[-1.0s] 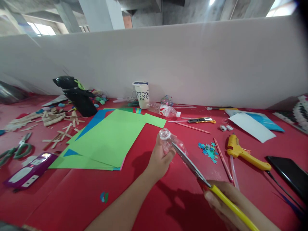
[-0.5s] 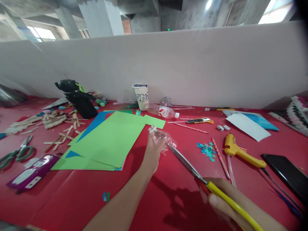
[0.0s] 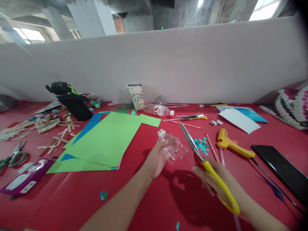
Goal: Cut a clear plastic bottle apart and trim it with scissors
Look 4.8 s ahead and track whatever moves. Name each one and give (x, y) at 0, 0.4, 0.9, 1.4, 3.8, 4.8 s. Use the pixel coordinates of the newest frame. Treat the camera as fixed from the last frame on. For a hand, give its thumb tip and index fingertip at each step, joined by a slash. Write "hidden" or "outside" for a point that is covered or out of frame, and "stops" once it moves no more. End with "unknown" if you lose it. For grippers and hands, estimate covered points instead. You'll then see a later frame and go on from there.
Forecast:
cut top of a clear plastic bottle: (172, 146) (173, 148) (177, 156) (177, 153) (165, 143) (165, 143)
large yellow-handled scissors: (206, 164) (205, 161) (199, 165) (197, 162) hidden (212, 183)
left hand: (168, 141)/(170, 137) (169, 140)/(172, 140) (177, 157)/(177, 147) (180, 155)/(179, 147) (166, 138)/(165, 138) (165, 139)/(164, 138)
right hand: (190, 167)/(202, 177) (190, 162)/(201, 171) (185, 166)/(198, 172) (186, 163)/(187, 167) unknown

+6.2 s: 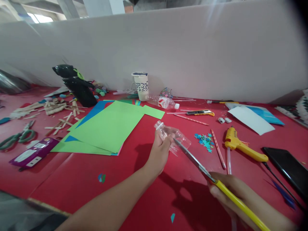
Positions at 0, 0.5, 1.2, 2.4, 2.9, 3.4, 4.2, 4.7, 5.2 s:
cut top of a clear plastic bottle: (172, 137) (174, 139) (176, 141) (176, 141) (176, 141) (177, 142) (173, 139) (182, 145) (175, 140)
large yellow-handled scissors: (218, 183) (217, 185) (219, 186) (220, 187) (220, 187) (220, 185) (216, 181) (217, 177) (218, 174)
left hand: (173, 135)/(170, 131) (175, 136)/(172, 132) (179, 139)/(177, 136) (178, 139)/(177, 135) (179, 140)/(177, 134) (181, 142)/(179, 136) (178, 137)/(172, 132) (180, 142)/(179, 135) (177, 144)/(174, 129)
right hand: (208, 190)/(216, 198) (209, 186)/(214, 200) (208, 189)/(215, 202) (212, 188)/(223, 203) (215, 189)/(222, 203) (214, 188)/(224, 199) (213, 191)/(221, 202) unknown

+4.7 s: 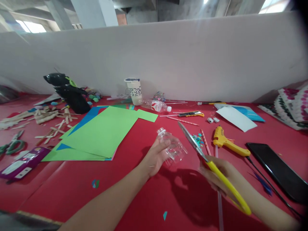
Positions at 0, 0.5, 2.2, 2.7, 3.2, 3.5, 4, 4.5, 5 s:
cut top of a clear plastic bottle: (171, 145) (165, 141) (155, 133) (161, 137) stops
left hand: (169, 142)/(170, 136) (167, 144)/(165, 130) (158, 129)/(157, 128) (163, 133)/(163, 131) (164, 134)/(163, 131) (164, 134)/(162, 131) (165, 134)/(161, 132) stops

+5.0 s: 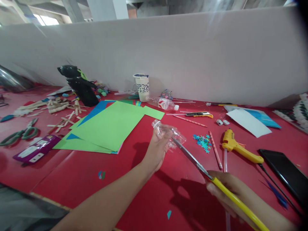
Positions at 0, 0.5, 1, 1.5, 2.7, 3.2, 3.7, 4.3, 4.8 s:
cut top of a clear plastic bottle: (169, 135) (172, 137) (173, 137) (174, 138) (173, 138) (173, 139) stops
left hand: (171, 132)/(167, 129) (174, 134)/(170, 130) (175, 136)/(171, 131) (177, 139)/(174, 131) stops
right hand: (205, 181)/(214, 196) (207, 183)/(212, 197) (208, 183)/(211, 197) (208, 184)/(215, 199) (211, 186)/(208, 198) (210, 187)/(214, 200) (211, 187)/(220, 199) (205, 187)/(209, 196) (203, 185)/(210, 194)

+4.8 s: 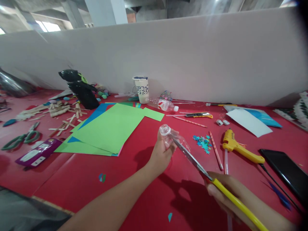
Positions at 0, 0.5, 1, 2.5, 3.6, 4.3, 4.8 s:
cut top of a clear plastic bottle: (174, 141) (175, 143) (176, 143) (168, 136) stops
left hand: (177, 141)/(173, 133) (180, 142)/(176, 135) (181, 144)/(175, 135) (171, 140)/(170, 128) (171, 132)/(168, 130) stops
right hand: (204, 186)/(211, 195) (202, 183)/(215, 195) (203, 182)/(218, 195) (206, 182)/(218, 194) (203, 184)/(214, 193) (210, 186)/(212, 199) (210, 188)/(215, 201)

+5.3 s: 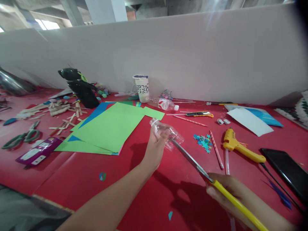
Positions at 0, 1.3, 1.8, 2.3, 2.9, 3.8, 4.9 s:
cut top of a clear plastic bottle: (167, 133) (171, 137) (174, 139) (175, 140) (174, 139) (176, 140) (178, 140)
large yellow-handled scissors: (215, 183) (215, 186) (215, 185) (215, 185) (216, 185) (216, 185) (214, 176)
left hand: (169, 130)/(165, 126) (173, 134)/(169, 131) (174, 138)/(172, 132) (175, 141)/(172, 132) (176, 140)/(174, 132) (178, 144)/(176, 133) (180, 147)/(180, 132)
right hand: (203, 186)/(214, 199) (206, 186)/(211, 199) (209, 185)/(215, 198) (209, 187)/(218, 197) (208, 186)/(218, 198) (211, 187)/(216, 199) (207, 179)/(211, 194)

